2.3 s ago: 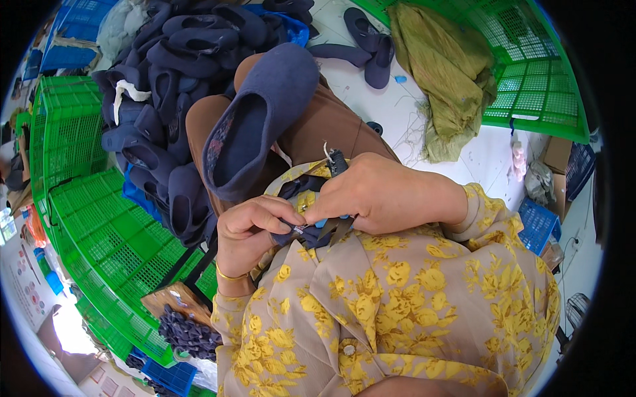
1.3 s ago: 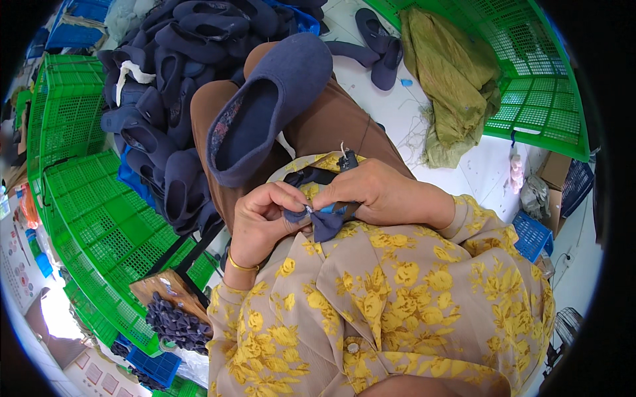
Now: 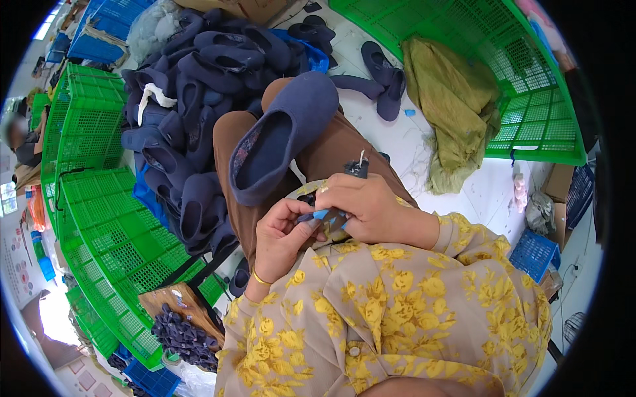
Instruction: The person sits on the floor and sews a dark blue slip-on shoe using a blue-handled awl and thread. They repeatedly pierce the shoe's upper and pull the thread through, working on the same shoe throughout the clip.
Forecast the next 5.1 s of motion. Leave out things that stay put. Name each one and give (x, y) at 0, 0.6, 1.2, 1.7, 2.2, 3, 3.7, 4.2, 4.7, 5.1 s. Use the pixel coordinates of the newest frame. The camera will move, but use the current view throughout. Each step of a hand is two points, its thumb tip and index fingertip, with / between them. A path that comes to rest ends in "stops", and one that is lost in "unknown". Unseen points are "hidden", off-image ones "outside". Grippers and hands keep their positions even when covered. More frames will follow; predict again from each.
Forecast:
dark blue slip-on shoe: (281, 137) (281, 137) (281, 137) (281, 137) (289, 161) stops
dark blue fabric bow: (310, 218) (311, 213) (306, 200) (327, 164) (328, 130) (317, 154) (317, 163) (309, 162) stops
black thread snips: (348, 194) (349, 189) (514, 69) (376, 144) (371, 128) (357, 155) (357, 159) (353, 162) (346, 174) (339, 173)
sewing needle with thread: hidden hidden hidden hidden hidden (326, 153) (323, 158) (320, 159) (315, 163) (313, 166)
left hand: (312, 220)/(313, 211) (314, 214)/(315, 206) (295, 196)/(297, 194) (311, 157)/(317, 159) (294, 190)/(296, 179) (298, 164)/(303, 162) (313, 152)/(311, 161) (301, 159)/(301, 170) (299, 163)/(300, 167) (299, 162)/(305, 162)
right hand: (337, 213)/(320, 206) (344, 206)/(325, 202) (520, 46)/(513, 38) (356, 164)/(353, 145) (341, 135)/(337, 138) (332, 158)/(329, 159) (327, 165)/(328, 164) (333, 172)/(330, 164) (333, 181)/(323, 165) (331, 186)/(326, 164)

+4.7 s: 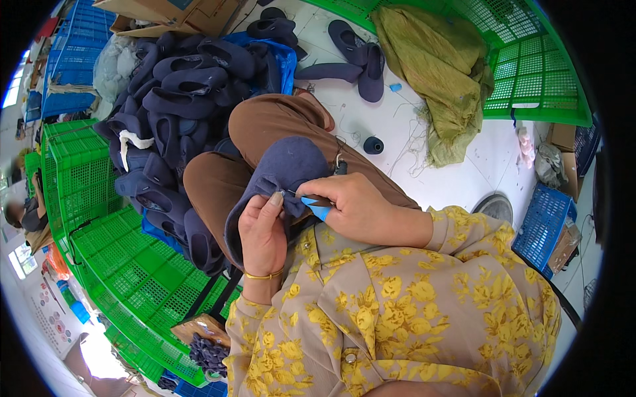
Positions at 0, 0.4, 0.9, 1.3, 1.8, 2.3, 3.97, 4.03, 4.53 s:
dark blue slip-on shoe: (271, 187) (271, 188) (269, 188) (271, 186) (267, 190) (267, 201) stops
dark blue fabric bow: (284, 195) (284, 197) (285, 200) (286, 197) (282, 196) (289, 210) (286, 210) (287, 210) (294, 206)
black thread snips: (326, 196) (320, 194) (317, 194) (316, 192) (299, 179) (324, 120) (313, 201) stops
sewing needle with thread: (291, 193) (291, 193) hidden hidden hidden (290, 153) (289, 207) (290, 207) hidden
left hand: (275, 196)/(278, 200) (274, 195)/(281, 193) (272, 201)/(277, 200) (275, 202)/(280, 198) (284, 204)/(289, 197) (283, 212)/(287, 207) (280, 211)/(278, 216) (281, 211)/(278, 216) (288, 213)/(283, 211)
right hand: (314, 206)/(300, 192) (315, 208)/(303, 189) (315, 205)/(300, 192) (314, 201)/(298, 182) (300, 195)/(285, 175) (296, 132)/(294, 136) (320, 210)/(302, 204) (319, 211)/(304, 206) (323, 213)/(317, 206)

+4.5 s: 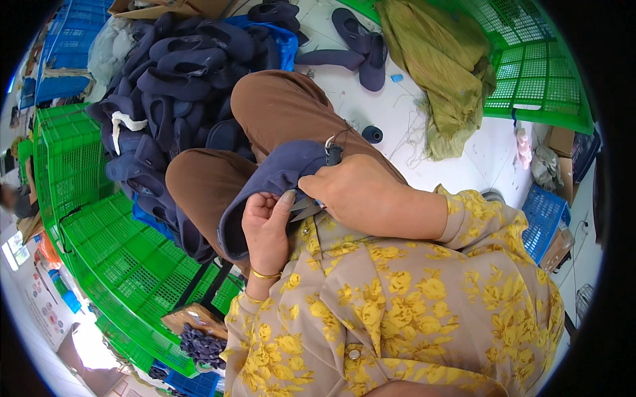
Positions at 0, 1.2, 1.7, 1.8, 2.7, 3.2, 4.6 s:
dark blue slip-on shoe: (268, 182) (266, 187) (265, 188) (265, 188) (254, 195) (251, 200) (215, 198)
dark blue fabric bow: (293, 191) (303, 186) (300, 187) (299, 187) hidden hidden (250, 245)
black thread snips: (318, 189) (324, 167) (316, 168) (317, 168) (286, 193) (285, 171) (274, 220)
sewing needle with thread: hidden (300, 175) hidden hidden hidden hidden (257, 237)
left hand: (288, 198)/(281, 196) (284, 194)/(291, 189) (289, 190)/(297, 178) (288, 190)/(295, 180) (289, 198)/(290, 185) (294, 197)/(296, 192) (253, 251)/(239, 246)
right hand: (325, 199)/(319, 192) (330, 169)/(306, 173) (321, 175)/(301, 174) (319, 178)/(310, 167) (299, 198)/(287, 195) (270, 183)/(250, 184) (286, 222)/(261, 229)

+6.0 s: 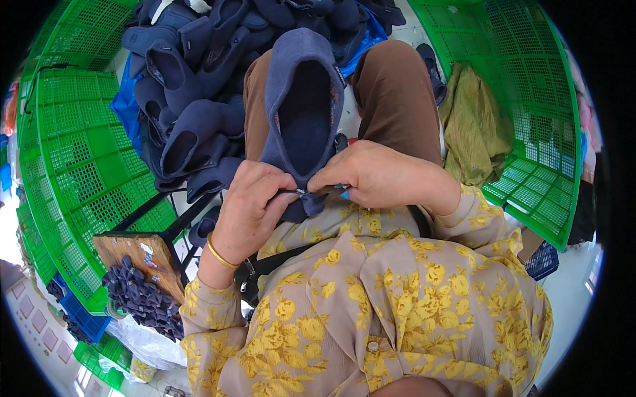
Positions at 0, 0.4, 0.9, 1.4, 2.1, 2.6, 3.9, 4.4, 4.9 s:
black thread snips: (336, 179) (330, 183) (321, 183) (353, 170) (343, 182) (327, 177) (314, 172) (350, 111) (347, 188)
sewing needle with thread: (304, 191) (303, 190) hidden hidden (312, 181) hidden hidden hidden (317, 191)
right hand: (344, 188)/(314, 188) (330, 189)/(314, 187) (321, 199)/(298, 181) (314, 207)/(317, 203) (334, 191)/(324, 179) (334, 188)/(321, 180) (317, 179)/(300, 176) (319, 122)/(307, 118) (349, 195)/(326, 186)

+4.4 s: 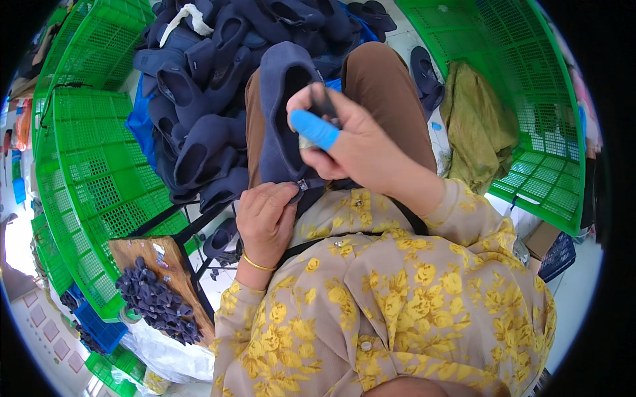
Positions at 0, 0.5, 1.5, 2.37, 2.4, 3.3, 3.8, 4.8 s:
dark blue slip-on shoe: (288, 124) (293, 125) (288, 123) (287, 118) (289, 118) (290, 118) (299, 128) (323, 153)
dark blue fabric bow: (303, 186) (304, 186) (300, 188) (297, 185) (296, 185) (304, 169) (309, 158) (345, 121)
black thread snips: (324, 107) (341, 185) (322, 188) (315, 177) (313, 177) (336, 128) (397, 126) (386, 132)
sewing needle with thread: hidden (312, 189) hidden hidden hidden hidden hidden (368, 119)
left hand: (291, 199)/(293, 189) (294, 200)/(293, 192) (292, 206)/(294, 196) (295, 203)/(300, 196) (295, 202)/(301, 196) (291, 193)/(293, 182) (280, 154)/(289, 139) (322, 126)/(321, 122)
right hand: (298, 120)/(286, 117) (344, 192)/(320, 184) (327, 195)/(319, 188) (309, 188)/(299, 172) (308, 189)/(296, 173) (309, 140)/(300, 138) (364, 136)/(356, 129) (368, 132)/(372, 105)

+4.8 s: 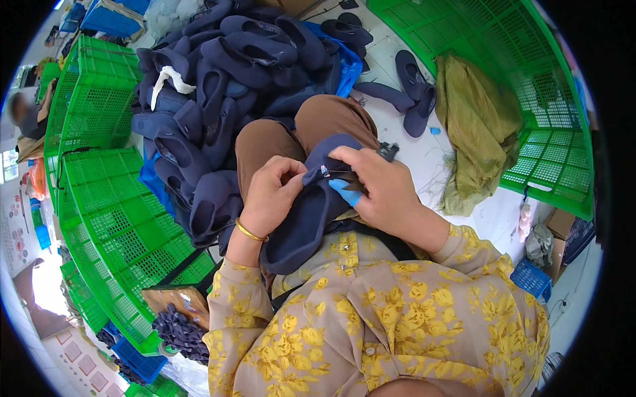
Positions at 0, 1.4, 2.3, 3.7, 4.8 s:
dark blue slip-on shoe: (308, 206) (311, 204) (314, 203) (318, 197) (322, 198)
black thread snips: (360, 181) (355, 176) (413, 194) (380, 192) (412, 165)
left hand: (304, 179)/(304, 174) (259, 181)/(252, 172) (249, 150)/(254, 144) (310, 152)/(308, 158) (314, 165)/(303, 161)
right hand: (343, 183)/(340, 158) (350, 183)/(344, 168) (395, 195)/(393, 197) (361, 201)/(363, 192) (398, 161)/(402, 154)

